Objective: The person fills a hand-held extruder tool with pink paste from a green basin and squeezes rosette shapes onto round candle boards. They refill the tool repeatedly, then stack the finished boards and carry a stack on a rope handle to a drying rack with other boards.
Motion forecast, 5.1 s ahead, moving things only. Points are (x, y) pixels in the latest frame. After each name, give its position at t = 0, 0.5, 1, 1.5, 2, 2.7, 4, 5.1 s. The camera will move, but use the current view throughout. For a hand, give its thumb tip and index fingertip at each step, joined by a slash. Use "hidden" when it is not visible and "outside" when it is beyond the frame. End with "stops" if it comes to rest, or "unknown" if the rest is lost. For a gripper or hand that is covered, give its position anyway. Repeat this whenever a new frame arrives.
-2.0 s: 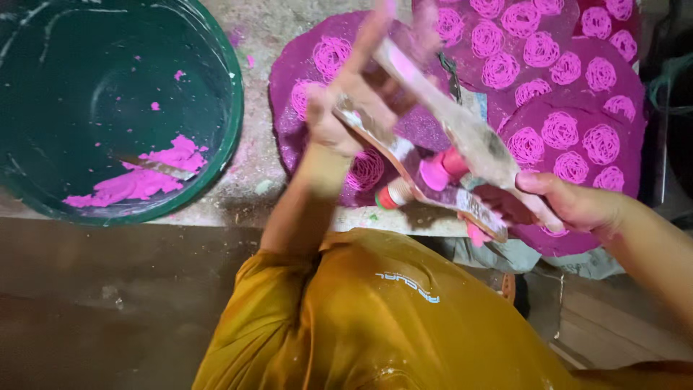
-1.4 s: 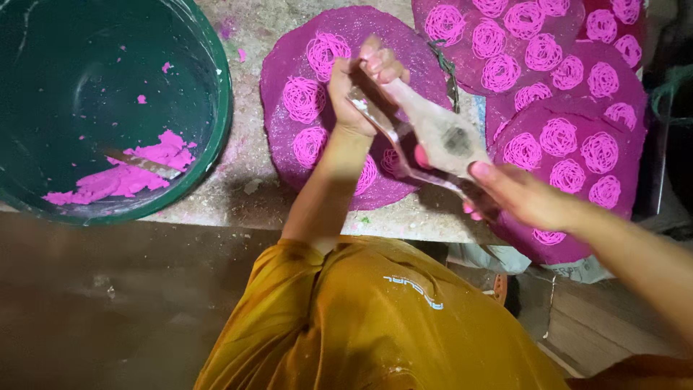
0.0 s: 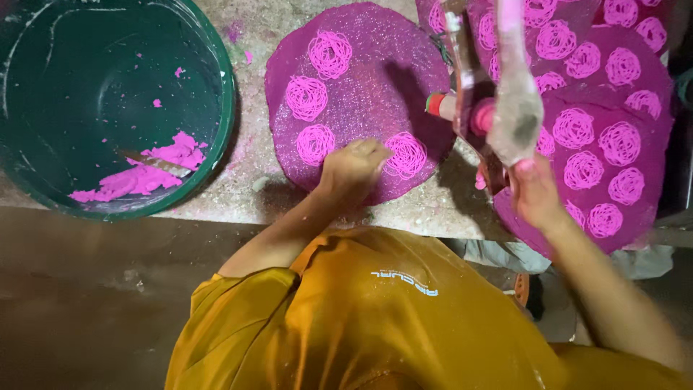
wooden hand extruder press: (493, 110) (536, 163) (485, 135) (308, 69) (291, 60) (320, 47) (320, 3) (380, 34)
left hand: (381, 162)/(390, 153) (400, 179)/(398, 175) (398, 104)/(409, 76) outside/(212, 9) outside/(203, 5) (279, 43)/(317, 58) outside outside
right hand: (527, 163)/(485, 154) (561, 214)/(512, 182) (530, 185)/(477, 178) (353, 87)/(373, 117) (329, 73)/(355, 104) (351, 64)/(374, 93) (357, 15)/(375, 48) (418, 46)/(421, 86)

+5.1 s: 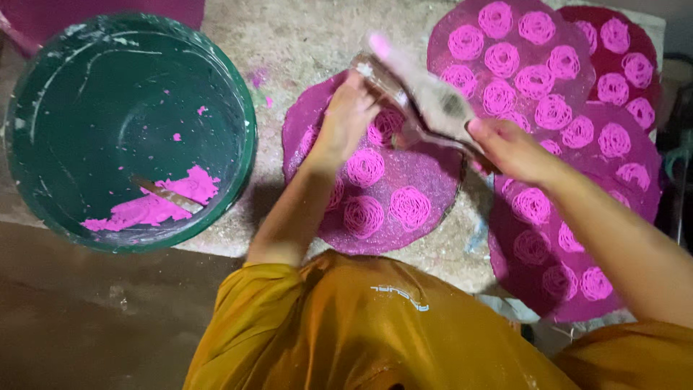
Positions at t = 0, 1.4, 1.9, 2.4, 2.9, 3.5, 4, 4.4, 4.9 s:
wooden hand extruder press: (435, 110) (446, 145) (450, 143) outside outside outside outside outside outside
flat metal spatula knife: (168, 195) (168, 195) (168, 195) (168, 195) (165, 187) (160, 177) (175, 177) (145, 200) (101, 162)
left hand: (357, 73)/(379, 76) (387, 100)/(424, 113) (381, 182)/(385, 141) outside outside outside outside outside outside
right hand: (472, 126)/(468, 156) (481, 168)/(488, 179) (474, 174)/(479, 178) outside/(181, 372) (97, 285)/(92, 250) (122, 211)/(122, 184) (134, 179)/(140, 178) (109, 218)/(101, 214) (38, 181)/(72, 180)

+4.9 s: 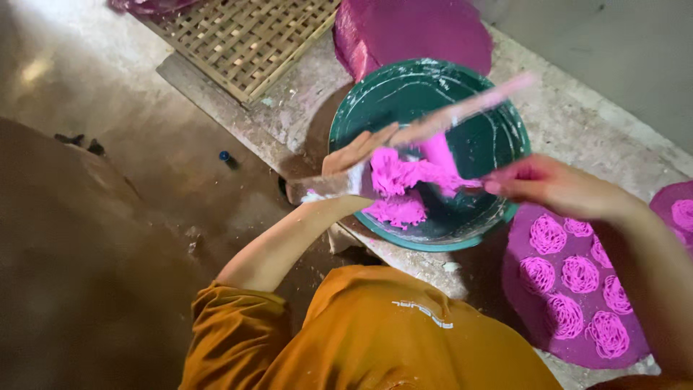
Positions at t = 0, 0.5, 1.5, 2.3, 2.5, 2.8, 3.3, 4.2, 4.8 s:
wooden hand extruder press: (392, 160) (379, 131) (404, 135) (404, 162) (365, 129) (354, 107) (567, 267) outside outside
flat metal spatula knife: (449, 180) (428, 159) (433, 159) (407, 180) (416, 150) (390, 174) (418, 216) stops
round tray stacked with purple rosette mats: (585, 284) (585, 284) (585, 284) (585, 284) (585, 284) (585, 284) (585, 284) (585, 284) (559, 286)
left hand: (393, 176)/(394, 128) (381, 152)/(375, 123) (390, 139)/(387, 104) (395, 179)/(397, 143) (375, 153)/(363, 116) (350, 129)/(322, 91) (518, 320)/(530, 311) outside (650, 245)/(657, 250)
right hand: (487, 190)/(479, 194) (481, 184)/(465, 165) (464, 167)/(461, 161) (441, 193)/(435, 184) (458, 183)/(452, 168) (422, 202)/(417, 184) (658, 275)/(587, 212) outside outside

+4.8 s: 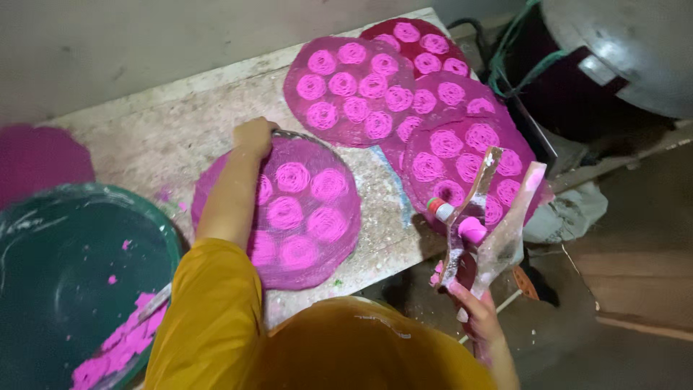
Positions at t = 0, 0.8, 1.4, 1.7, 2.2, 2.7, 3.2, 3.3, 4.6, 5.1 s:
wooden hand extruder press: (479, 233) (352, 184) (251, 245) (251, 218) (244, 208) (236, 206) (263, 188) (269, 185) (243, 184) (351, 205)
round tray stacked with purple rosette mats: (277, 211) (315, 193) (309, 197) stops
round purple mesh mat: (35, 165) (35, 165) hidden hidden hidden hidden hidden hidden outside outside
left hand: (268, 135)/(280, 131) (265, 242)/(238, 234) (106, 233)/(157, 187) (142, 212)/(154, 192) (140, 201)/(154, 192) (130, 197)/(145, 187) (238, 232)/(229, 212) (232, 256)/(217, 223) outside outside
right hand: (456, 287)/(452, 261) (361, 239)/(350, 215) (304, 231)/(300, 258) (298, 204)/(322, 233) (279, 205)/(311, 224) (279, 205)/(302, 218) (291, 199)/(303, 208) (299, 196)/(307, 207) (243, 204)/(235, 196) (366, 231)/(335, 211)

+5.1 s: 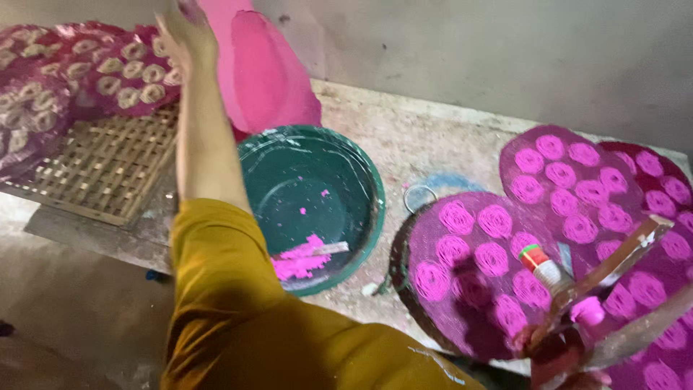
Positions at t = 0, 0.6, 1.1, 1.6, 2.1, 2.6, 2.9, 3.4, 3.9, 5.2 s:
wooden hand extruder press: (590, 312) outside outside outside (561, 320) (501, 289) (510, 285) (513, 275) (502, 267) (463, 234)
round purple mesh mat: (251, 60) (507, 161) (513, 282) (492, 269) (492, 258) stops
left hand: outside (516, 129)/(504, 132) (447, 243)/(462, 215) (443, 236)/(464, 210) (470, 240)/(444, 198) (416, 210)/(438, 226) (426, 211)/(444, 227) (429, 205)/(450, 217) (449, 274)/(454, 264) (388, 189)/(404, 203)
right hand: (610, 353)/(550, 302) outside outside outside/(636, 382) (604, 360)/(556, 356) (537, 315)/(530, 342) (546, 310)/(551, 341) (549, 301)/(546, 315) (538, 295)/(530, 307) (498, 248)/(499, 263)

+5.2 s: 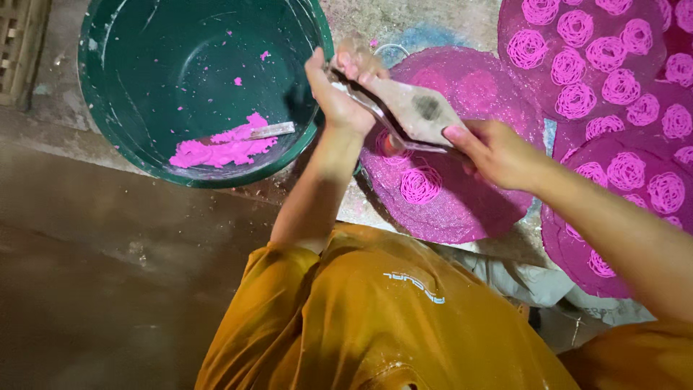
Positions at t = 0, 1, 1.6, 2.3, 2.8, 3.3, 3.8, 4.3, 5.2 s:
wooden hand extruder press: (414, 113) (445, 86) (278, 226) (147, 87) (92, 75) (91, 83) (120, 82) (160, 85) (67, 15)
flat metal spatula knife: (254, 133) (254, 133) (254, 133) (254, 133) (254, 133) (252, 120) (233, 149) (226, 80) (186, 22)
left hand: (319, 49)/(342, 70) (392, 139)/(387, 96) (304, 208)/(335, 191) (155, 129)/(176, 120) (118, 90)/(82, 69) (120, 90)/(64, 68) (151, 105)/(114, 84) (162, 107)/(117, 44) (110, 57)/(107, 45)
right hand: (451, 130)/(453, 148) (459, 134)/(443, 152) (363, 238)/(335, 162) (215, 4)/outside (239, 116)/(258, 118) (265, 118)/(271, 120) (254, 163)/(253, 157) (230, 87)/(242, 78) (249, 79)/(214, 43)

